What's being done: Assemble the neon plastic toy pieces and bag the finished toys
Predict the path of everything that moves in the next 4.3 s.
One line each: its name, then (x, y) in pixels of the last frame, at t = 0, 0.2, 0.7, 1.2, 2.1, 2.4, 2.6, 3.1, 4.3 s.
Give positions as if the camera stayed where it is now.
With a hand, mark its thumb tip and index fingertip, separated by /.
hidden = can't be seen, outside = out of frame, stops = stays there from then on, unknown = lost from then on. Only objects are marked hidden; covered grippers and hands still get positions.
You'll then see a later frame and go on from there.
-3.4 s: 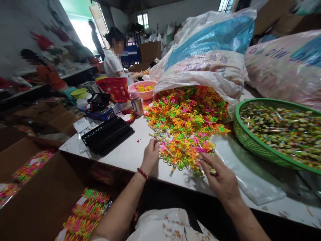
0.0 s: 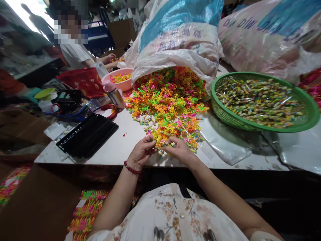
handful of small patterned toy sticks: (172, 144) (173, 144) (172, 144) (171, 147) (171, 145) (175, 143) (177, 141) (180, 141) (181, 139)
cluster of yellow plastic toy pieces: (157, 138) (159, 139) (159, 141) (160, 140) (156, 140) (159, 139) (160, 139) (164, 141) (165, 141)
left hand: (157, 142)/(157, 139) (157, 143)/(158, 139) (156, 142)/(157, 138) (158, 142)/(158, 136) (158, 142)/(157, 138) (159, 143)/(159, 137) (155, 136)/(162, 137) (165, 141)/(164, 136) (164, 142)/(166, 136)
right hand: (163, 147)/(167, 148) (162, 147)/(169, 148) (161, 146)/(167, 150) (162, 147)/(166, 151) (162, 146)/(168, 151) (169, 143)/(171, 146) (172, 142)/(175, 145) (170, 141)/(173, 141) (169, 140)/(169, 142)

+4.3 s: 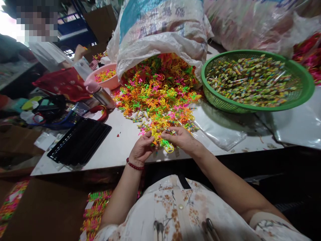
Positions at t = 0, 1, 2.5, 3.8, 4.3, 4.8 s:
handful of small patterned toy sticks: (173, 133) (142, 118) (159, 147) (178, 120) (170, 127) (163, 134)
cluster of yellow plastic toy pieces: (156, 137) (125, 142) (147, 146) hidden hidden hidden
green plastic toy piece: (165, 143) (130, 145) (117, 128) (120, 128) (127, 134) (134, 141)
left hand: (155, 138)/(158, 131) (129, 143)/(124, 139) (143, 136)/(145, 140) (127, 123)/(125, 126) unknown
right hand: (160, 136)/(161, 137) (136, 121)/(137, 120) (153, 147)/(151, 146) (178, 124)/(174, 116) unknown

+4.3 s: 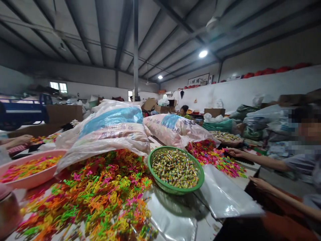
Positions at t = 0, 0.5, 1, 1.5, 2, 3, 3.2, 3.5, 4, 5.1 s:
orange and yellow plastic toy pieces: hidden hidden hidden hidden hidden (42, 228) outside outside outside outside

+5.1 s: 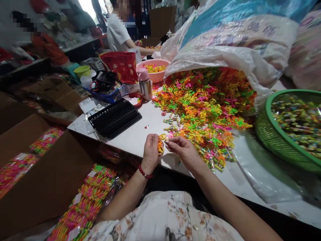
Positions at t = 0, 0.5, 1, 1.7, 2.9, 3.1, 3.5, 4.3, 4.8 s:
handful of small patterned toy sticks: (167, 141) (175, 144) (184, 155) hidden (186, 130) (186, 132) (181, 131) (177, 137) (177, 138)
orange and yellow plastic toy pieces: (161, 145) (169, 146) (167, 150) (162, 112) hidden hidden hidden hidden hidden
green plastic toy piece: hidden hidden hidden hidden hidden hidden (164, 115) (170, 137) (171, 140)
left hand: (158, 134)/(158, 139) (166, 136)/(166, 142) (168, 138)/(164, 146) (162, 112)/(164, 112) (171, 103)/(168, 103) (175, 107)/(172, 104) (164, 113)/(162, 113) (173, 132)/(170, 136) (174, 133)/(171, 138)
right hand: (169, 143)/(170, 142) (176, 147)/(176, 144) (174, 154)/(170, 151) (182, 123)/(180, 124) (180, 130)/(181, 127) (182, 132)/(179, 129) (181, 132)/(177, 130) (175, 137)/(174, 137) (176, 140)/(175, 139)

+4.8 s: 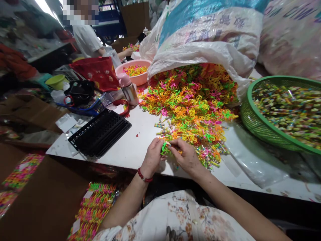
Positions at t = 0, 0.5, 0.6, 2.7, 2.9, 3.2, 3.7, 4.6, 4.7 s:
handful of small patterned toy sticks: (170, 145) hidden hidden hidden hidden hidden (193, 144) (184, 149) (185, 151)
red-orange plastic toy piece: hidden hidden hidden hidden hidden hidden (144, 99) (165, 146) (165, 150)
right hand: (170, 147)/(168, 146) (171, 153)/(168, 155) (171, 154)/(168, 157) unknown

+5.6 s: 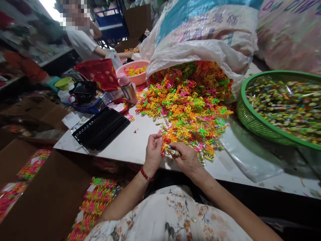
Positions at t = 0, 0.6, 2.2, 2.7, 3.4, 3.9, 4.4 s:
handful of small patterned toy sticks: (175, 153) (172, 156) (179, 144) (173, 143) (173, 148) (173, 150) (171, 150)
yellow plastic toy piece: hidden hidden (147, 129) (152, 143) (165, 152) stops
small green and orange toy piece: hidden hidden (140, 126) (142, 135) stops
left hand: (163, 137)/(161, 138) (163, 136)/(163, 139) (146, 125)/(143, 125) (150, 132)/(151, 132) (163, 138)/(163, 141) (165, 139)/(163, 143) (165, 138)/(161, 140)
right hand: (173, 151)/(167, 146) (169, 152)/(164, 151) (173, 145)/(171, 140) (168, 145)/(167, 147) (169, 149)/(171, 154) (169, 153)/(172, 159) (168, 152)/(167, 154)

